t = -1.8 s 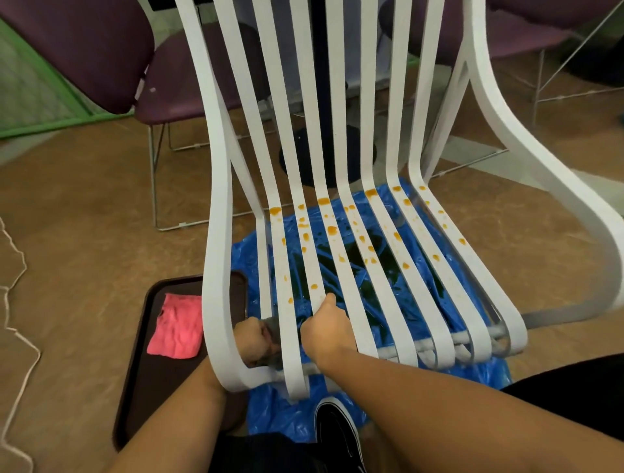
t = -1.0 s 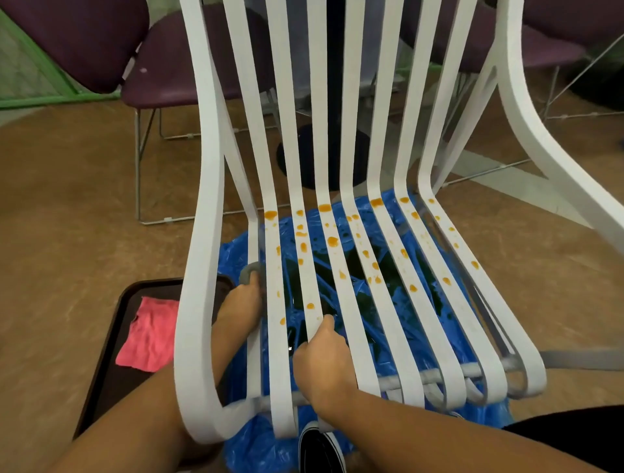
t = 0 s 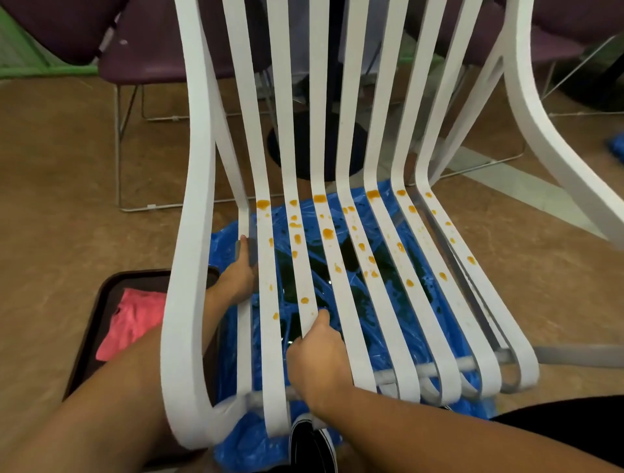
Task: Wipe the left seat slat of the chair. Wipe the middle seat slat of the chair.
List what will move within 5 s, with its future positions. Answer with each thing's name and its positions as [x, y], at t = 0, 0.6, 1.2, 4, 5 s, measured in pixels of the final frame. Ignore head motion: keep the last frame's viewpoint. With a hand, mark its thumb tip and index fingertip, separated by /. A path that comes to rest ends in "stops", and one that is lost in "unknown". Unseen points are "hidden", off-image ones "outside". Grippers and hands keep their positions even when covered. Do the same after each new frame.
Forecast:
gray cleaning cloth: [243, 250] [245, 364] [50, 370] [262, 325] [261, 288]
left hand: [255, 241]/[250, 247] [240, 388]/[248, 357] [2, 370]/outside [188, 237]/[182, 252] [187, 234]/[198, 277]
right hand: [302, 338]/[307, 322] [302, 340]/[312, 321] [317, 347]/[319, 318] [255, 360]/[270, 342] unknown

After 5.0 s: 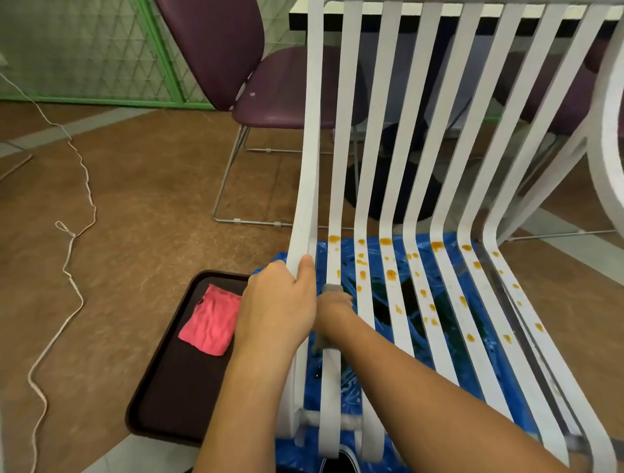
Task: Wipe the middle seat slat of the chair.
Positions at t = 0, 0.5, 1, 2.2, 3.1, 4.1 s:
gray cleaning cloth: [331, 308] [333, 294] [335, 271] [334, 234] [336, 237] [335, 270]
left hand: [304, 251]/[302, 285] [307, 243]/[304, 276] [307, 244]/[303, 272] [308, 243]/[306, 275] [308, 243]/[308, 274] [310, 243]/[304, 269]

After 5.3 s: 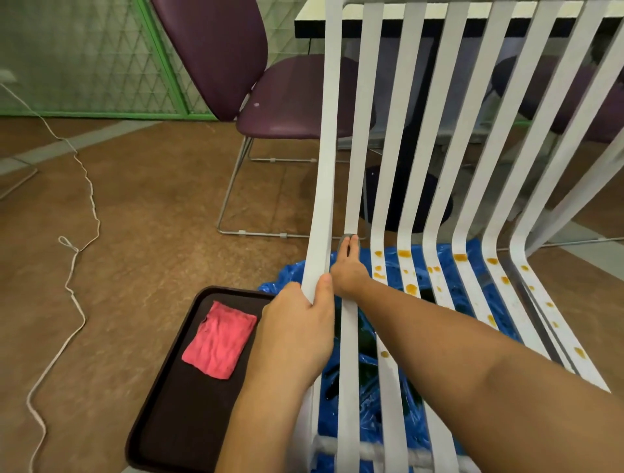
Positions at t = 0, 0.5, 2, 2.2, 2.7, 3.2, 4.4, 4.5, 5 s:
gray cleaning cloth: [349, 243] [347, 264] [350, 252] [350, 258] [352, 327] [354, 332] [350, 268] [351, 280] [354, 373]
left hand: [324, 268]/[321, 299] [320, 267]/[315, 298] [324, 267]/[320, 308] [324, 266]/[316, 292] [330, 267]/[323, 293] [331, 269]/[325, 296] [321, 267]/[316, 291] [322, 267]/[314, 293] [321, 277]/[307, 302]
right hand: [340, 277]/[349, 239] [327, 298]/[350, 256] [343, 288]/[349, 246] [338, 295]/[346, 252] [326, 361]/[327, 331] [326, 364]/[341, 324] [326, 300]/[341, 259] [328, 315]/[341, 272] [326, 427]/[337, 358]

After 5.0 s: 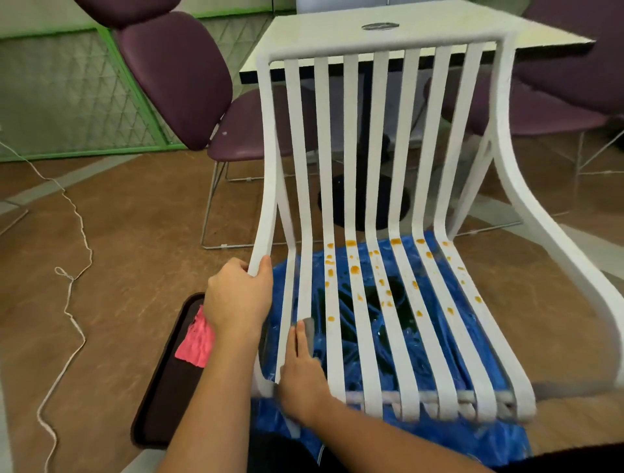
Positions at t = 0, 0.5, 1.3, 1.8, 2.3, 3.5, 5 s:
gray cleaning cloth: [306, 334] [312, 372] [346, 358] [336, 344] [333, 307] [338, 355] [331, 319]
right hand: [287, 376]/[292, 323] [296, 401]/[287, 356] [329, 391]/[332, 339] [329, 339]/[351, 333] [329, 320]/[340, 313] [333, 334]/[333, 335] [323, 342]/[342, 314]

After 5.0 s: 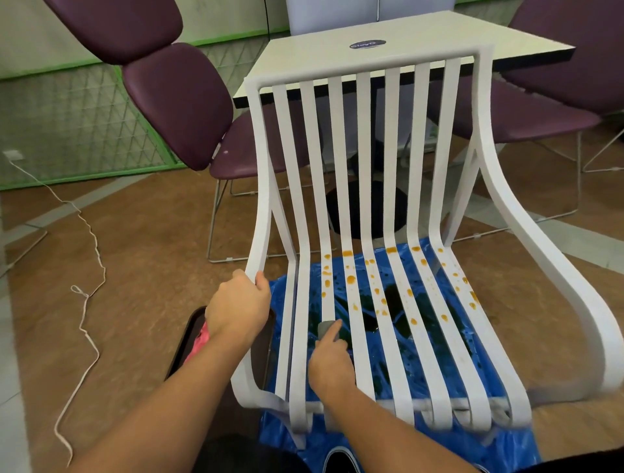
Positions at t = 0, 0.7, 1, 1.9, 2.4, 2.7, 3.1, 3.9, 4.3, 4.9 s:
gray cleaning cloth: [327, 331] [326, 298] [326, 283] [327, 311] [325, 281] [325, 265] [322, 254] [322, 250] [325, 269] [327, 293]
left hand: [256, 270]/[244, 286] [257, 269]/[247, 283] [256, 269]/[246, 284] [258, 267]/[253, 291] stops
right hand: [319, 354]/[337, 325] [320, 316]/[342, 298] [323, 297]/[331, 290] [320, 325]/[340, 308] [322, 292]/[332, 286] [323, 273]/[331, 270] [320, 260]/[326, 255] [320, 258]/[334, 251] [321, 283]/[342, 263] [320, 300]/[339, 295]

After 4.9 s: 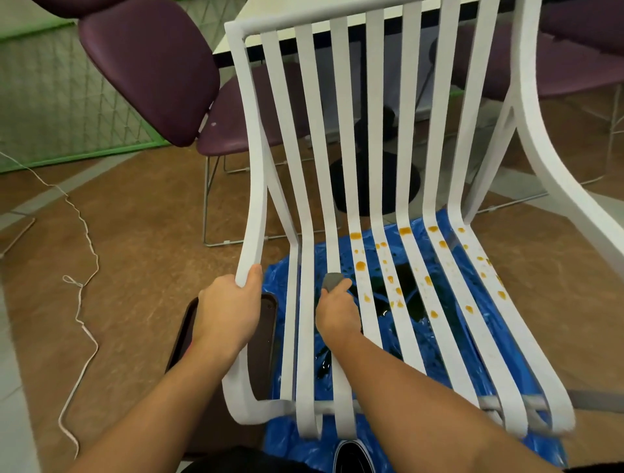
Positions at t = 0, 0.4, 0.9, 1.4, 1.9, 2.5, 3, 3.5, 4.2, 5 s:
gray cleaning cloth: [332, 282] [331, 264] [328, 232] [327, 236] [330, 277] [336, 363] [336, 369] [331, 301] [328, 244] [327, 244]
left hand: [254, 261]/[250, 292] [252, 260]/[250, 292] [251, 259]/[248, 287] [252, 261]/[248, 279] [252, 260]/[243, 279] [251, 261]/[241, 280] [252, 263]/[240, 281] [251, 264]/[239, 274] [253, 265]/[238, 241] [252, 264]/[238, 244]
right hand: [325, 290]/[346, 284] [324, 273]/[338, 272] [322, 240]/[329, 235] [323, 261]/[327, 261] [325, 319]/[324, 307] [323, 381]/[339, 357] [327, 380]/[349, 362] [327, 312]/[331, 306] [330, 250]/[335, 251] [328, 250]/[336, 255]

